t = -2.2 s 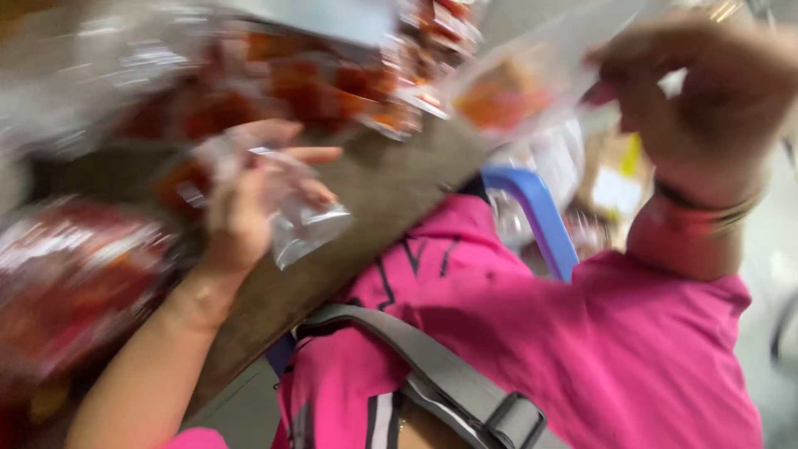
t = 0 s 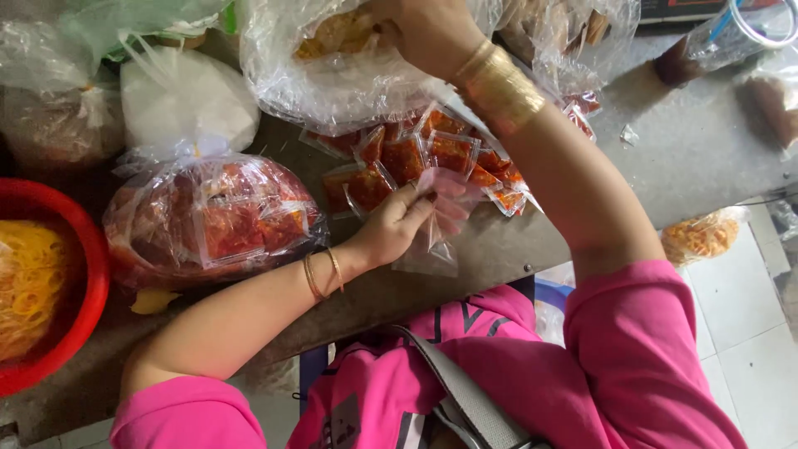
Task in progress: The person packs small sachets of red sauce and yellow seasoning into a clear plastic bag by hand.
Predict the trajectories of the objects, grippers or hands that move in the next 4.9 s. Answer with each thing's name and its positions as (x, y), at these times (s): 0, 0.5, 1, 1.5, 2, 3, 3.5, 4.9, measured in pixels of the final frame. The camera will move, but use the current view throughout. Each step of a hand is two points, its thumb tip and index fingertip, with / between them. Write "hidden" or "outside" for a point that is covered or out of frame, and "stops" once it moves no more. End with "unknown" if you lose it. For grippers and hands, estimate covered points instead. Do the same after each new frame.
small clear plastic bag: (436, 224) (440, 229) (436, 229) (435, 221) (445, 239) (465, 218) (459, 191) (462, 194)
yellow seasoning sachet: hidden hidden (394, 31) (478, 160) (464, 204) (439, 210) (429, 213) (429, 214)
left hand: (436, 197)/(460, 194) (455, 219)/(449, 217) (451, 214)/(452, 210) (449, 208)/(450, 206) (452, 216)/(466, 211) (463, 253)/(474, 247) (451, 226)/(454, 213) (455, 226)/(462, 211)
right hand: (389, 15)/(389, 17) (407, 24)/(391, 13) (440, 26)/(431, 27) (516, 156)/(509, 147) (487, 189)/(480, 184) (512, 159)/(495, 143) (473, 156)/(487, 132) (557, 116)/(544, 117)

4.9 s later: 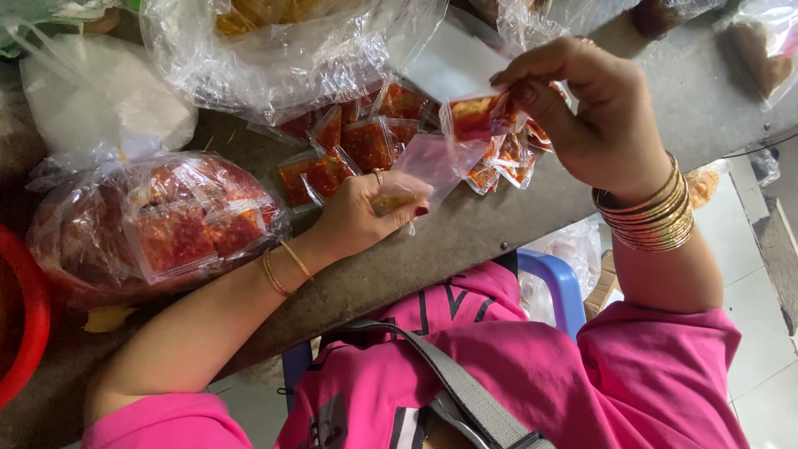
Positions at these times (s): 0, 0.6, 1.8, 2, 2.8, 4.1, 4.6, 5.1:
small clear plastic bag: (428, 175) (433, 177) (424, 163) (426, 163) (429, 174) (642, 265) hidden hidden
red sauce sachet: (478, 117) (458, 162) (415, 192) (415, 192) (414, 197) (631, 270) hidden hidden
left hand: (423, 210)/(429, 194) (424, 216)/(424, 201) (421, 221)/(434, 189) (422, 220)/(430, 198) (426, 222)/(427, 214) (423, 222)/(425, 197) (426, 207)/(418, 230) (420, 207)/(417, 218)
right hand: (519, 82)/(504, 84) (467, 133)/(451, 128) unknown

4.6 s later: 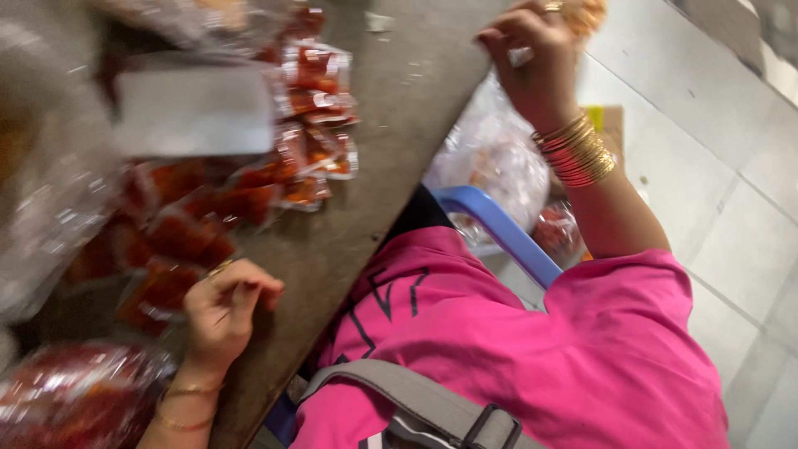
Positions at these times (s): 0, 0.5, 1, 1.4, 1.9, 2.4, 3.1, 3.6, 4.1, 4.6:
small clear plastic bag: hidden hidden hidden (145, 157) (134, 291) (133, 292) (180, 254) (182, 253) (178, 256) (152, 303)
yellow seasoning sachet: hidden hidden hidden hidden hidden hidden hidden (94, 205) (154, 221) (131, 292)
small clear plastic bag: hidden hidden hidden hidden (128, 310) (103, 322) (157, 289) (147, 299) (141, 300) (117, 313)
stack of empty clear bags: (196, 110) (196, 110) (196, 110) (116, 163) (62, 196) stops
left hand: (255, 278)/(277, 293) (234, 294)/(254, 294) (226, 290)/(247, 290) (204, 299)/(146, 273) (147, 297)/(157, 272) (140, 302)/(120, 272) (185, 269)/(185, 268) (175, 273)/(179, 268) (171, 278)/(177, 271) (150, 291)/(172, 312)
right hand: (482, 30)/(485, 38) (241, 79)/(252, 73) (257, 63)/(254, 24) (198, 110)/(183, 120) (105, 279)/(83, 241) (122, 254)/(131, 261) (14, 126)/(33, 137) (88, 165)/(70, 159) (156, 186)/(134, 191) (132, 278)/(116, 268)

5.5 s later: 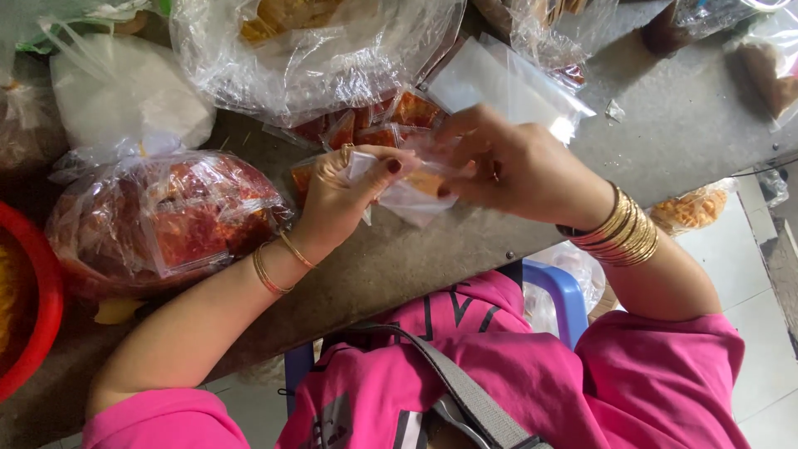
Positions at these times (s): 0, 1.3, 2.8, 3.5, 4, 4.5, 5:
small clear plastic bag: (414, 185) (440, 148) (442, 157) (405, 139) (417, 136) (432, 151) (441, 156)
beige powder sachet: hidden hidden (451, 157) (402, 153) (414, 164) (427, 175) hidden
red sauce sachet: hidden hidden hidden (454, 161) (468, 153) (505, 93) (428, 171)
small clear plastic bag: (362, 172) (380, 182) (374, 182) (359, 176) (369, 180) (376, 187) (378, 186)
left hand: (400, 165)/(412, 165) (415, 185)/(414, 172) (412, 185)/(416, 166) (401, 178)/(401, 176) (417, 183)/(414, 180) (418, 198)/(419, 188) (420, 203)/(428, 179)
right hand: (444, 194)/(447, 141) (579, 3)/(575, 8) (477, 125)/(463, 121) (458, 171)/(470, 149) (484, 152)/(481, 146) (547, 76)/(553, 63) (494, 123)/(479, 132)

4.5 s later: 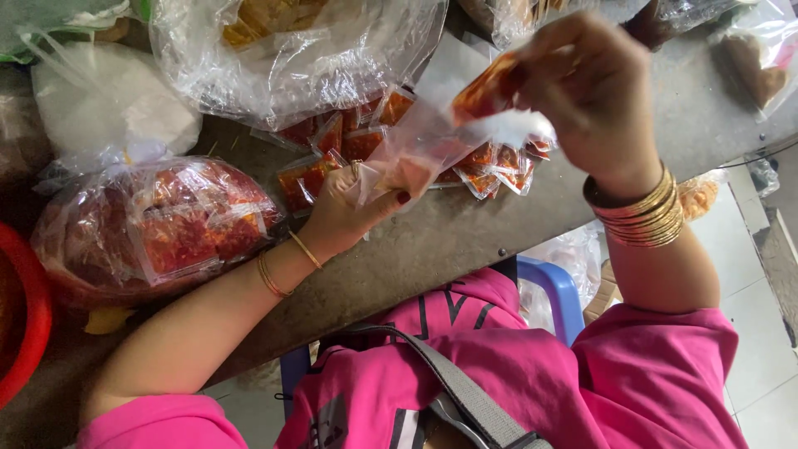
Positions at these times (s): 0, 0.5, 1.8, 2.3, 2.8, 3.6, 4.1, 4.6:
red sauce sachet: (486, 90) (414, 169) hidden hidden hidden hidden hidden hidden
small clear plastic bag: (363, 187) (366, 186) (422, 225) (427, 220) (430, 236) (428, 233) (406, 223) (416, 206)
beige powder sachet: hidden hidden hidden hidden hidden (432, 158) (456, 133) (453, 139)
left hand: (405, 197)/(407, 187) (407, 202)/(415, 178) (419, 211)/(413, 210) (430, 208)/(438, 209) (435, 224)/(445, 222) (429, 221)/(438, 217) (421, 208)/(424, 201) (418, 196)/(420, 190)
right hand: (527, 71)/(533, 59) (475, 120)/(462, 129) (668, 257)/(659, 254) unknown

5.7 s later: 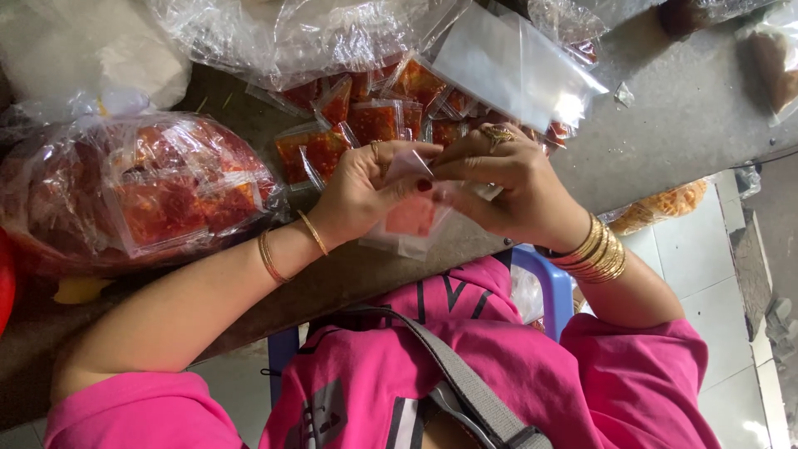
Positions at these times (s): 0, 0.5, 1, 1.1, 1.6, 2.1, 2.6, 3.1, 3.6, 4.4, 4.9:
small clear plastic bag: (409, 206) (420, 120) (439, 141) (439, 141) (446, 154) (433, 148) (456, 177) (452, 161) (446, 162) (458, 175) (666, 252)
beige powder sachet: (410, 215) (415, 159) (421, 171) (421, 171) (424, 175) (423, 171) (424, 194) (426, 184) (426, 184) (434, 202) (651, 252)
yellow seasoning sachet: hidden hidden hidden (465, 0) (496, 122) (470, 118) (441, 95) (503, 78) (519, 121) (435, 189) (653, 245)
left hand: (432, 184)/(440, 161) (428, 190)/(439, 182) (433, 196)/(446, 164) (431, 200)/(445, 170) (432, 206)/(442, 191) (433, 208)/(440, 202) (433, 217)/(450, 198) (431, 209)/(446, 186) (433, 211)/(444, 192) (438, 236)/(439, 205) (435, 225)/(444, 205)

